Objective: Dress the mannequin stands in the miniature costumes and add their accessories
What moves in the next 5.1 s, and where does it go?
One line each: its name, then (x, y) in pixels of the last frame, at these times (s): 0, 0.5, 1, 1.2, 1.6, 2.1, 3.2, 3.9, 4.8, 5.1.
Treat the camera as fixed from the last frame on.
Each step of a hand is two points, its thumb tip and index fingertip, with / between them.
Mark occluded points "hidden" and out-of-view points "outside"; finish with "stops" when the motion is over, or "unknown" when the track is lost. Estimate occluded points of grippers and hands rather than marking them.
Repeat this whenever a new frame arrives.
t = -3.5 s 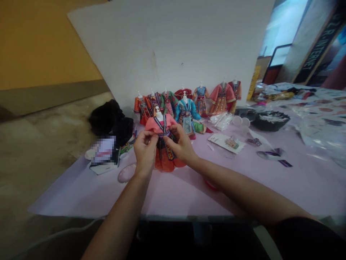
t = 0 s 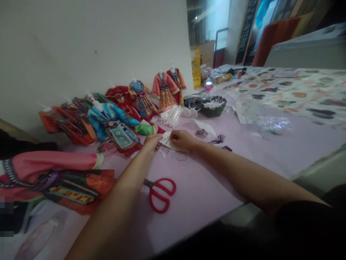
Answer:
left hand: (164, 137)/(160, 137) (167, 143)/(163, 138) (167, 144)/(165, 144) (168, 144)/(166, 145) (168, 144)/(165, 143) (169, 145)/(164, 145) (168, 145)/(165, 146) stops

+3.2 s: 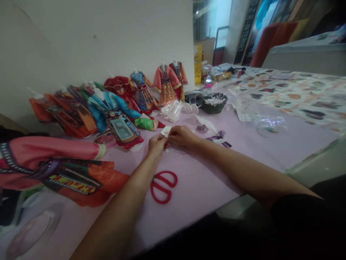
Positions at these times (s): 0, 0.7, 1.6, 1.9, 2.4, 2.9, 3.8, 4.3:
white accessory card in clear packet: (167, 133) (167, 133) (168, 132) (168, 132) (167, 132) (167, 133) (178, 135) (178, 135)
left hand: (169, 139)/(166, 140) (169, 139)/(168, 140) (169, 139)/(168, 140) (170, 139)/(168, 140) (170, 139)/(168, 140) (169, 138)/(167, 140) (168, 140)/(167, 141) (165, 137)/(161, 133)
right hand: (171, 137)/(170, 138) (171, 137)/(171, 138) (171, 138)/(171, 139) (174, 136)/(174, 139) (173, 137)/(172, 140) (174, 135)/(174, 137) (181, 128)/(181, 127) (181, 117)/(182, 119)

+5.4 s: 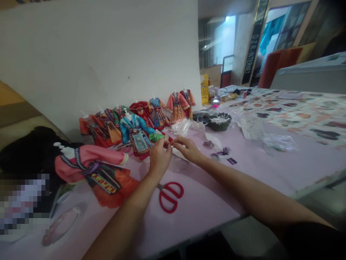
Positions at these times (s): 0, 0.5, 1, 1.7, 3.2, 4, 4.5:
small silver trim strip: (170, 145) (151, 157) (126, 174) (90, 201) (79, 197) (86, 184) (86, 180)
left hand: (169, 145)/(170, 146) (146, 156)/(144, 157) (120, 174)/(120, 174) (82, 201)/(89, 199) (72, 201)/(76, 203) (81, 187)/(84, 189) (80, 186)/(81, 188)
right hand: (173, 144)/(171, 147) (161, 154)/(160, 156) (126, 175)/(135, 176) (93, 201)/(102, 203) (78, 198)/(92, 196) (90, 180)/(94, 184) (94, 175)/(97, 179)

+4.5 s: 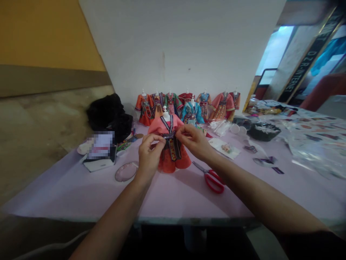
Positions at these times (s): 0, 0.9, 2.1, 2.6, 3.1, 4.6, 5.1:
right hand: (178, 135)/(179, 139) (177, 142)/(181, 146) (176, 142)/(179, 143) (177, 136)/(178, 140) (178, 138)/(179, 140) (177, 134)/(179, 133) (173, 136)/(178, 133)

